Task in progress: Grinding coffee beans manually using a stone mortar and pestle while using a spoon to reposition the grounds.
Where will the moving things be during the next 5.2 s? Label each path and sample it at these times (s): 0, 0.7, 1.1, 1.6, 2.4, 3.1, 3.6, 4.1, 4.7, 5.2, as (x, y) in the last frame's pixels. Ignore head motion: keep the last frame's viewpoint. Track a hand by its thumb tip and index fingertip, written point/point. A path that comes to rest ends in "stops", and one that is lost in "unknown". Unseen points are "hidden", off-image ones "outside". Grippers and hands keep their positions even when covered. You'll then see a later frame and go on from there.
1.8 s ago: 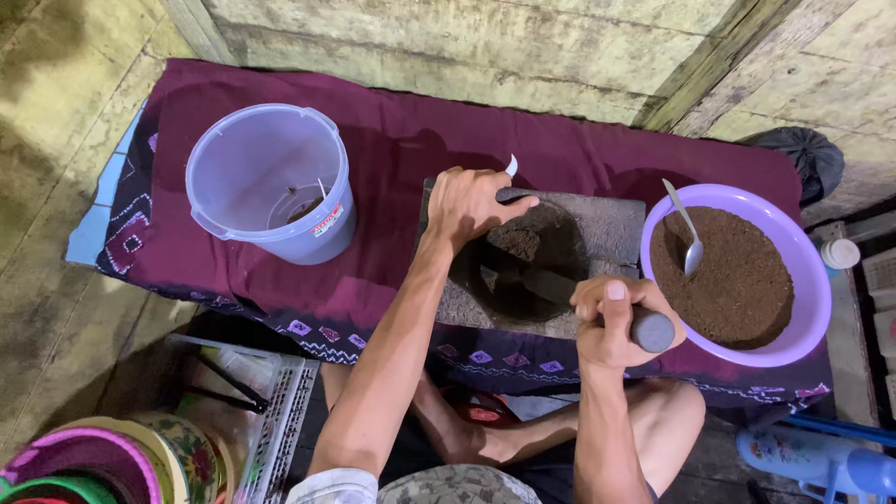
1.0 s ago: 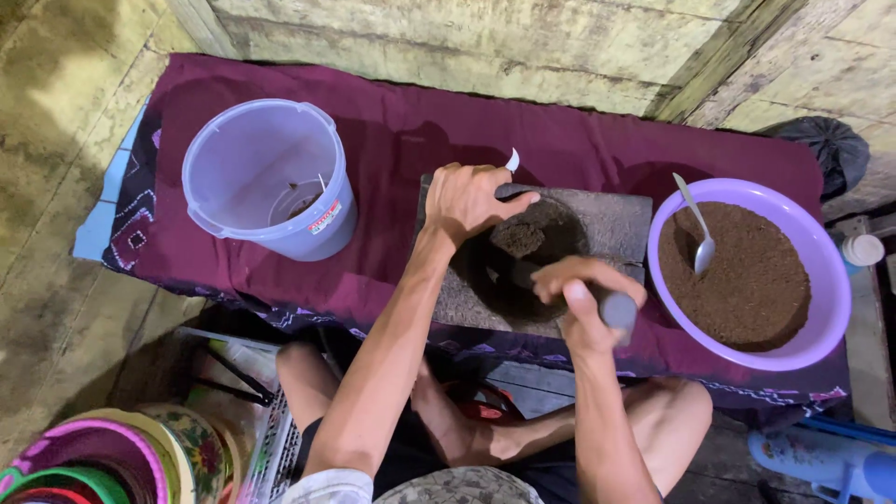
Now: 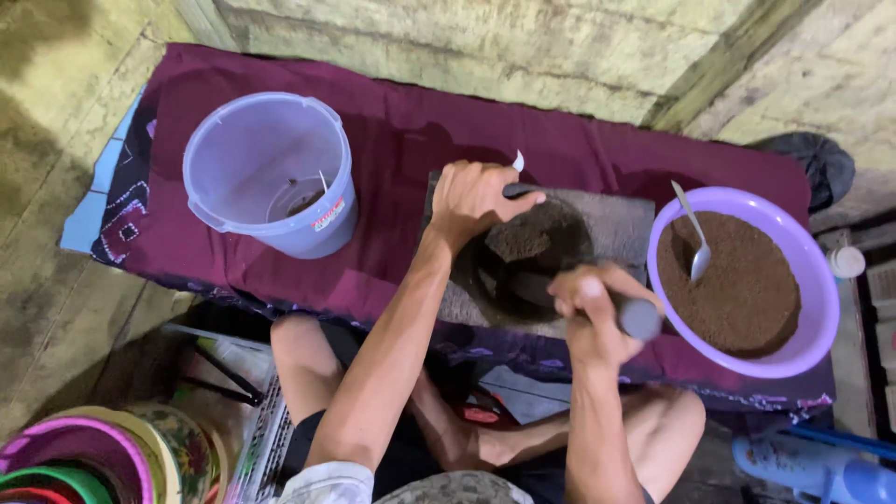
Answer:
dark stone pestle: (577, 300) (581, 305) (582, 311) (570, 295) (576, 317) (575, 326) (545, 307) (556, 313) (562, 313) (580, 301)
right hand: (584, 280)/(576, 309) (596, 303)/(595, 319) (589, 326)/(583, 336) (556, 300)/(560, 317) (576, 339)/(573, 340) (593, 344)/(591, 356) (541, 321)/(540, 334) (557, 336)/(553, 340) (561, 326)/(557, 339) (593, 307)/(590, 325)

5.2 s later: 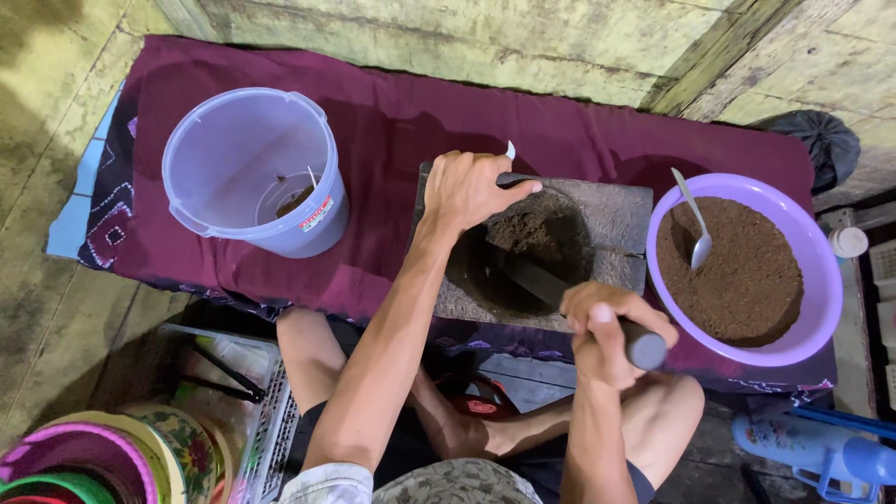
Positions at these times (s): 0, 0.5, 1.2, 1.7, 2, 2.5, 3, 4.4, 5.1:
dark stone pestle: (577, 304) (590, 295) (616, 299) (620, 301) (588, 303) (579, 308) (576, 303) (600, 264) (622, 253)
small white plastic spoon: (510, 151) (508, 153) (510, 154) (511, 154) (511, 155) (512, 154) (512, 154) (513, 150) (527, 141)
left hand: (533, 186)/(504, 179) (535, 185)/(504, 187) (531, 193)/(500, 187) (532, 190)/(501, 188) (532, 191)/(501, 188) (533, 192)/(501, 187) (531, 188)/(502, 182) (526, 162)/(502, 172) (501, 173)/(518, 173)
right hand: (591, 310)/(587, 328) (608, 287)/(602, 315) (657, 279)/(648, 311) (660, 291)/(650, 318) (616, 294)/(610, 321) (586, 306)/(595, 333) (575, 299)/(582, 322) (601, 242)/(595, 258) (639, 228)/(630, 246)

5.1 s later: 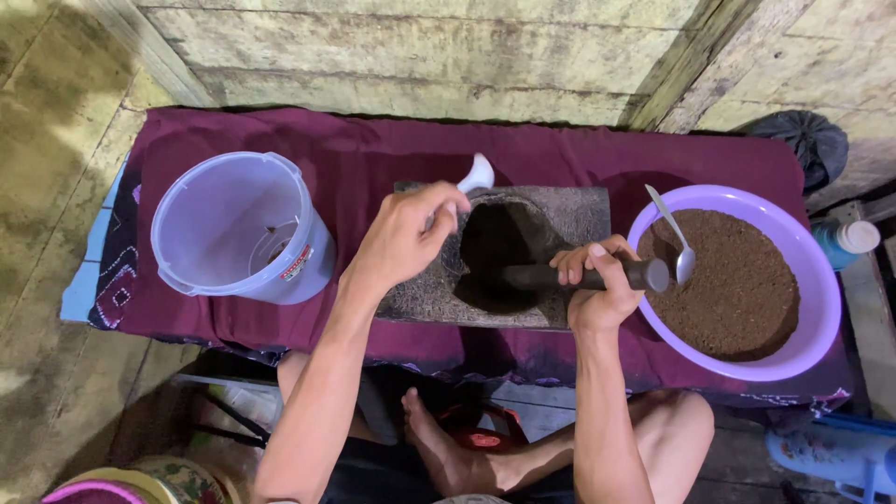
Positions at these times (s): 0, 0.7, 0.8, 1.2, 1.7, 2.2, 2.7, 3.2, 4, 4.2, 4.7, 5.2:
small white plastic spoon: (473, 179) (522, 228) (525, 227) (509, 220) (497, 218) (486, 256) (496, 284) (491, 269) (488, 254) (479, 263) (489, 257) hidden
left hand: (452, 211)/(469, 210) (517, 227)/(507, 235) (522, 220)/(510, 232) (516, 224)/(494, 232) (485, 223)/(492, 229) (483, 254)/(482, 261) (493, 280)/(486, 290) (487, 264)/(475, 278) (483, 254)/(475, 274) (482, 254)/(469, 269) (481, 262)/(476, 274) (494, 263)/(481, 276)

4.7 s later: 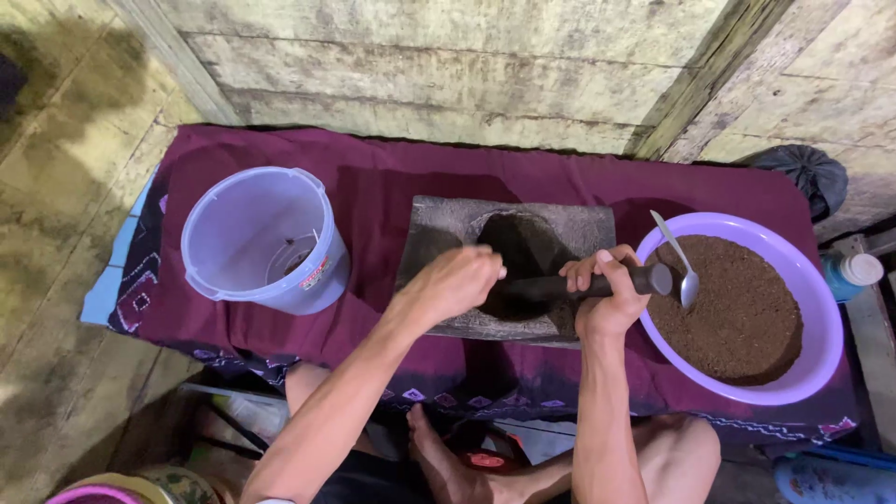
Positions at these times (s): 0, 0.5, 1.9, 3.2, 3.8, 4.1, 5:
dark stone pestle: (585, 286) (588, 286) (592, 286) (590, 285) (579, 307) (597, 308) (558, 325)
small white plastic spoon: (500, 273) hidden (514, 255) (506, 213) hidden hidden hidden
left hand: (492, 278)/(487, 289) (505, 279)/(492, 291) (506, 259)/(505, 268) (493, 206)/(505, 213) (493, 190)/(484, 194) (501, 197)/(482, 204) (515, 233)/(486, 223)
right hand: (600, 257)/(598, 276) (599, 256)/(597, 275) (600, 259)/(599, 275) (600, 257)/(599, 275) (585, 296)/(592, 317) (608, 294)/(619, 316) (559, 325)/(567, 339)

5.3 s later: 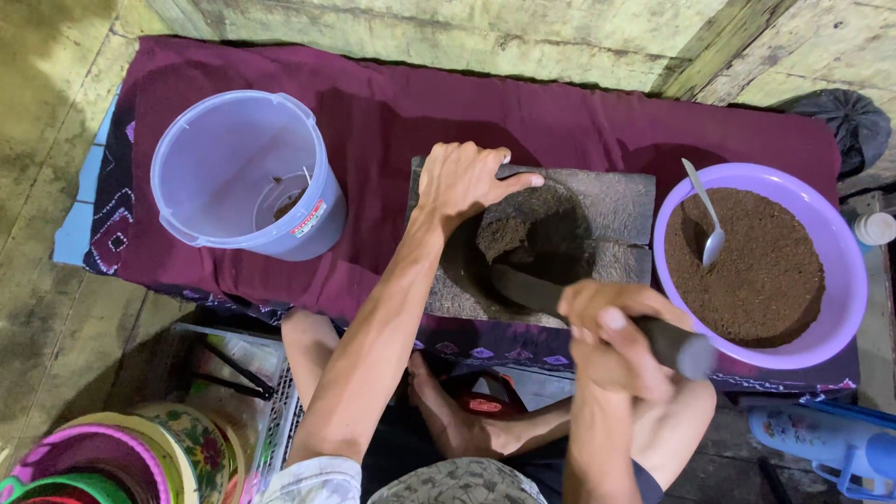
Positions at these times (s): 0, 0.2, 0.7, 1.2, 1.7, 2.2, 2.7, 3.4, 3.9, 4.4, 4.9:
dark stone pestle: (594, 315) (585, 299) (588, 318) (605, 312) (580, 310) (565, 310) (581, 318) (571, 302) (603, 332) (603, 313) (582, 310)
left hand: (537, 182)/(503, 168) (535, 187)/(500, 170) (536, 186)/(501, 173) (536, 184)/(503, 172) (535, 187)/(502, 172) (535, 186)/(496, 179) (535, 188)/(498, 177) (533, 189)/(499, 176) (541, 185)/(489, 182) (532, 185)/(501, 173) (535, 188)/(495, 179)
right hand: (595, 322)/(601, 337) (590, 296)/(594, 313) (582, 321)/(591, 339) (599, 312)/(603, 325) (569, 292)/(576, 322) (547, 283)/(552, 318) (561, 296)/(570, 328) (568, 284)/(578, 314) (602, 304)/(603, 345) (620, 288)/(611, 325) (595, 295)/(580, 326)

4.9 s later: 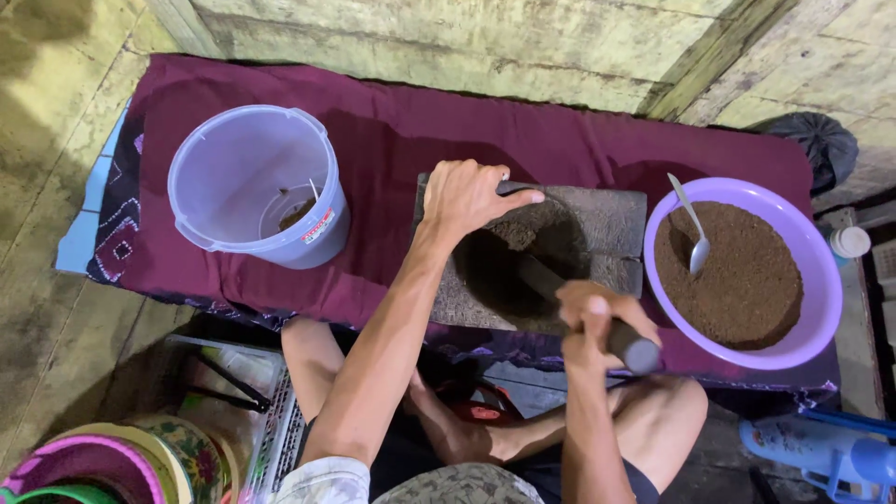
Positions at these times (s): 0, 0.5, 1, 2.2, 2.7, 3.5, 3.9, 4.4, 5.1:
dark stone pestle: (582, 309) (564, 322) (583, 327) (580, 337) (572, 317) (581, 318) (580, 319) (583, 322) (583, 327)
right hand: (594, 295)/(580, 325) (555, 315)/(558, 340) (579, 321)/(586, 344) (579, 344)/(590, 364) (573, 318)/(576, 338) (585, 315)/(595, 331) (588, 318)/(593, 333) (600, 329)/(596, 344) (607, 336)/(605, 352)

